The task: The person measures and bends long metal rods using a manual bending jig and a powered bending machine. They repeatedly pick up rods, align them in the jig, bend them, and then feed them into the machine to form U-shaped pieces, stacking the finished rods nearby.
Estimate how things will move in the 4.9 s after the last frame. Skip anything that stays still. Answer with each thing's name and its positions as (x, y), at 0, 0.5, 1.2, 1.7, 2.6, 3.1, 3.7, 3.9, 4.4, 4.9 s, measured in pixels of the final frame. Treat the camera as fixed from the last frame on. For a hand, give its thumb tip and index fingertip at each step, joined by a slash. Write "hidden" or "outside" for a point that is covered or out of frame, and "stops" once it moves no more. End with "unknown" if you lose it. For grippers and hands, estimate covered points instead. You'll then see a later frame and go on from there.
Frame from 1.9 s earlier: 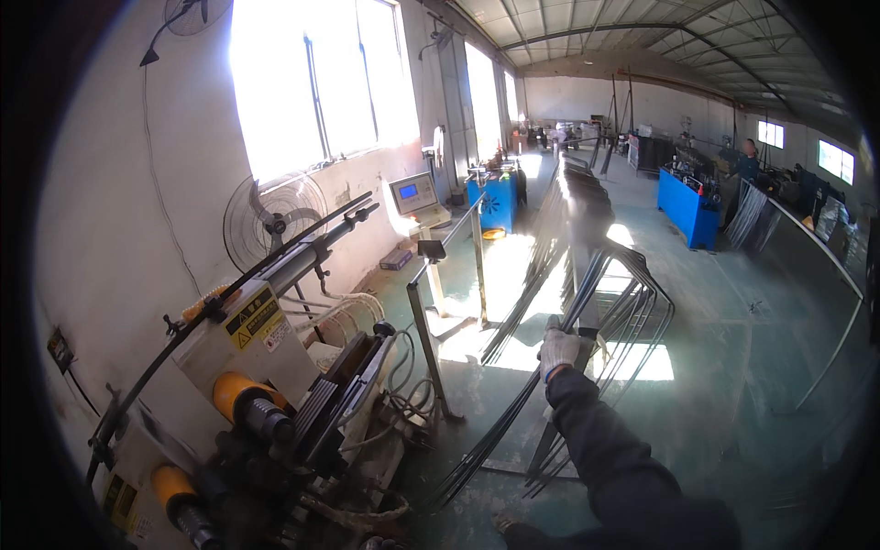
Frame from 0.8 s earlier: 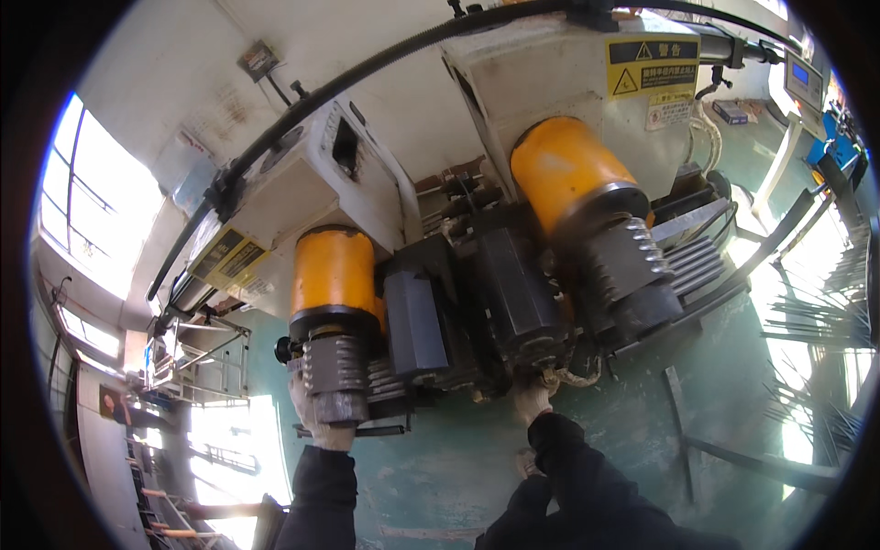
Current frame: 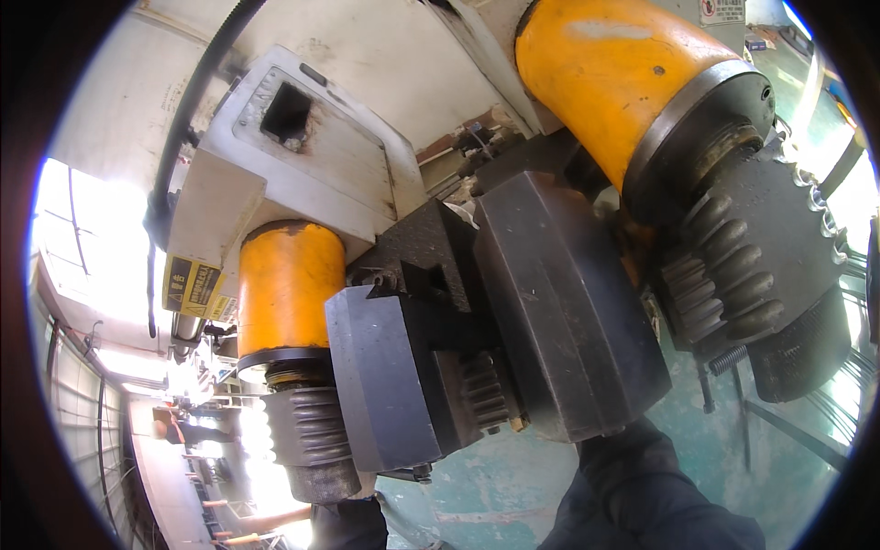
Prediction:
left hand: (345, 434)/(341, 415) (352, 433)/(337, 413) (361, 425)/(350, 412) (367, 413)/(358, 405) outside outside outside outside outside outside
right hand: (538, 308)/(545, 296) (562, 410)/(562, 396) (560, 276)/(555, 266) (605, 268)/(600, 258) (546, 461)/(552, 452) (379, 534)/(376, 521) (330, 518)/(317, 504) (331, 518)/(326, 509) (320, 522)/(321, 512) (316, 542)/(322, 535)

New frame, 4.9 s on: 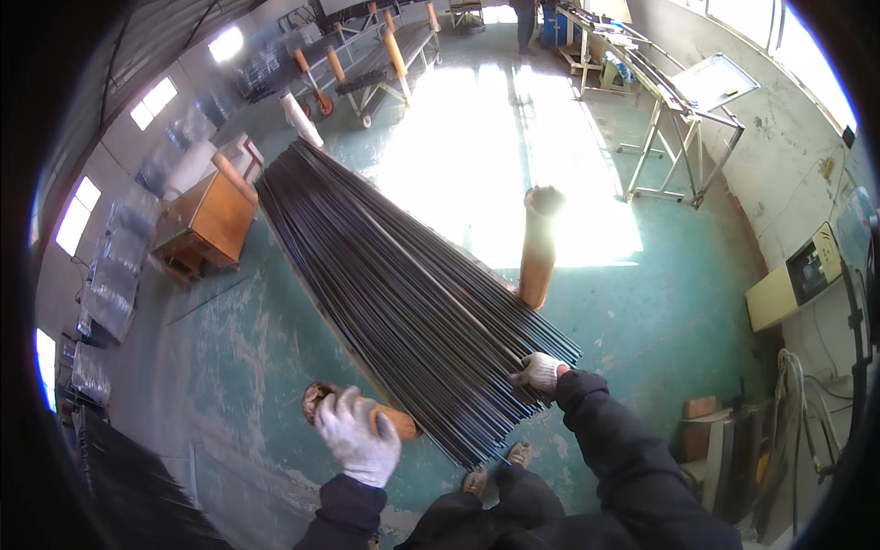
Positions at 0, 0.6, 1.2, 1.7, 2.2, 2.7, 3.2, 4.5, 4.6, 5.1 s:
bundle of long black metal rods: (406, 261) (399, 344) outside outside hidden hidden hidden hidden hidden hidden
left hand: (380, 416)/(370, 408) (458, 441)/(459, 438) (471, 457)/(474, 466) outside outside outside (734, 547)/(744, 545) outside outside (765, 456)/(767, 459)
right hand: (509, 378)/(518, 381) outside outside unknown

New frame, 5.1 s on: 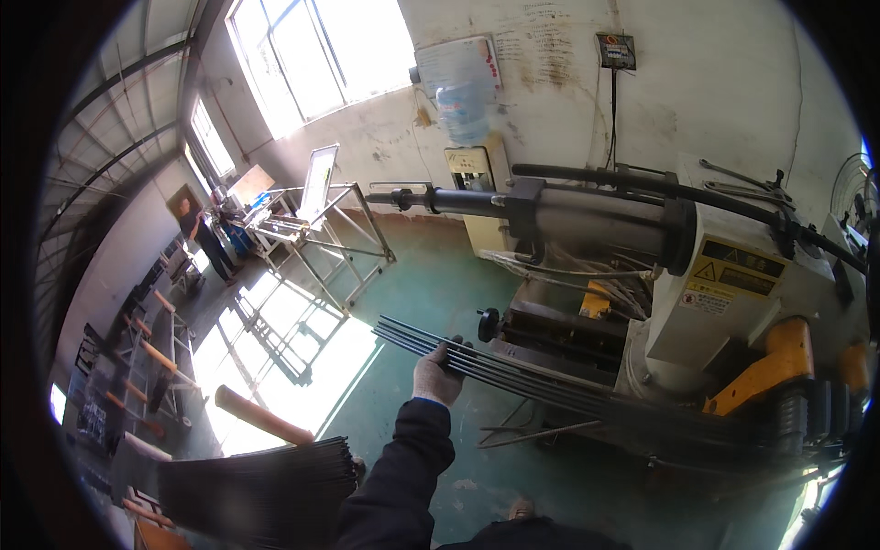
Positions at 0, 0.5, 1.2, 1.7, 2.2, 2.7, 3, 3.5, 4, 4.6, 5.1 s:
bundle of long black metal rods: (784, 447) (762, 450) (802, 435) (802, 435) (802, 435) (802, 435) (802, 435) (838, 431) hidden hidden hidden
left hand: (440, 344)/(453, 340) (380, 322)/(385, 313) (356, 332)/(379, 328) (527, 461)/(536, 456) (586, 454)/(589, 453) (591, 445)/(594, 437) (570, 406)/(572, 393) (581, 298)/(574, 282) (749, 174)/(710, 137) unknown
right hand: outside outside (655, 544)/(650, 549) (699, 529)/(695, 539) outside (752, 548)/outside unknown

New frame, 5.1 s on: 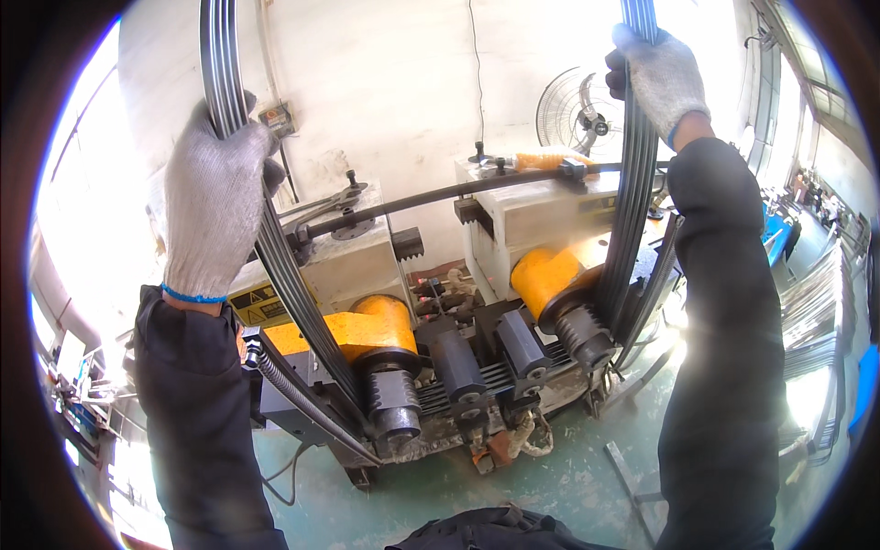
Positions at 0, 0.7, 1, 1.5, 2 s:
left hand: (257, 126)/(250, 115) (254, 125)/(244, 112) (241, 142)/(230, 132) (245, 202)/(238, 190) (243, 205)/(236, 199)
right hand: (609, 29)/(614, 52) (615, 28)/(616, 44) (619, 35)/(624, 55) (629, 71)/(632, 91) (623, 72)/(630, 86)

